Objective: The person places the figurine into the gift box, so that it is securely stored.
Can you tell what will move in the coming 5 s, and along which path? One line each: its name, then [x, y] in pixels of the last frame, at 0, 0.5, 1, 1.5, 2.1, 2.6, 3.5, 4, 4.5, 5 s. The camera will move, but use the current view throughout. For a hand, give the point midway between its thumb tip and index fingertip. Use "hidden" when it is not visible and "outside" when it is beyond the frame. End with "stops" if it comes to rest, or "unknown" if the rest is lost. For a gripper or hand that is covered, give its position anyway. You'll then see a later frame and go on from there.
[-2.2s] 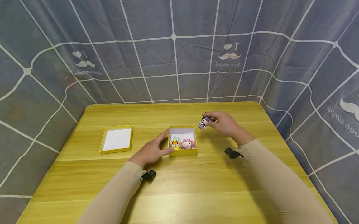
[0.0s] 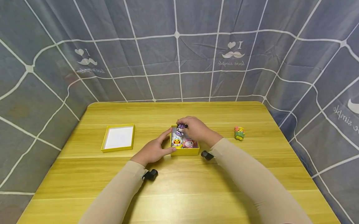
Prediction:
right hand: [177, 126] [176, 127] [176, 128] [177, 132] [176, 132] [176, 132] [180, 125] [207, 117] [229, 121] [235, 125]

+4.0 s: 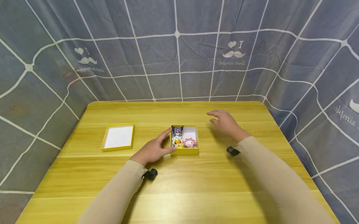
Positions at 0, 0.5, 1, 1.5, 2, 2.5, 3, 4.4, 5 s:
right hand: [207, 117] [229, 121] [235, 125] [236, 127] [237, 129] [237, 131] [236, 131] [236, 129] [233, 124]

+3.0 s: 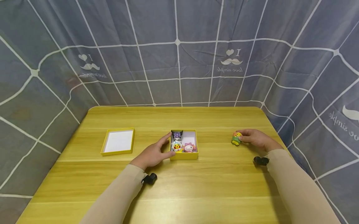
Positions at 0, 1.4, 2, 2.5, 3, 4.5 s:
pink, yellow and green figurine: [237, 139] [236, 136] [233, 133] [223, 128] [214, 125] [191, 129]
right hand: [235, 135] [235, 134] [232, 129] [222, 124] [212, 122] [188, 127]

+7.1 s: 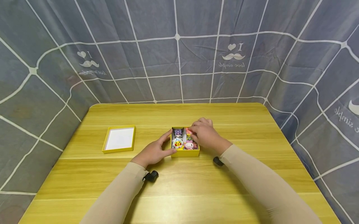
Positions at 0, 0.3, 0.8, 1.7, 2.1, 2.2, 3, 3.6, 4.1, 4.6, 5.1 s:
right hand: [187, 133] [188, 133] [189, 133] [189, 133] [189, 133] [189, 132] [189, 133] [189, 133] [188, 133] [189, 132] [191, 126]

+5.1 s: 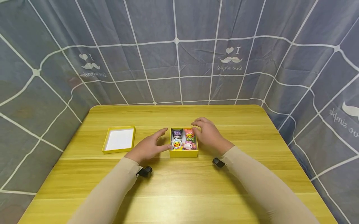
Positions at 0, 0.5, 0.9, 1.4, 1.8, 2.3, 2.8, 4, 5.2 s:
left hand: [167, 137] [149, 131] [137, 132] [123, 132] [113, 134] [104, 137] [99, 140] [104, 142] [106, 137]
right hand: [190, 127] [183, 122] [170, 120] [152, 124] [138, 125] [125, 130] [120, 136] [127, 138] [126, 135]

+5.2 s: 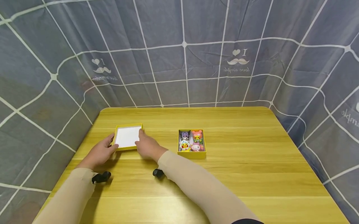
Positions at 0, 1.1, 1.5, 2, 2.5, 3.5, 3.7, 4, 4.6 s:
yellow box lid with white interior: [128, 137] [141, 123] [151, 120] [166, 120] [178, 120] [189, 118] [189, 118] [188, 119] [190, 121]
left hand: [116, 137] [128, 123] [139, 119] [154, 119] [164, 120] [173, 118] stops
right hand: [135, 136] [150, 119] [161, 116] [176, 116] [186, 117] [201, 115] [201, 115] [201, 114] [202, 111]

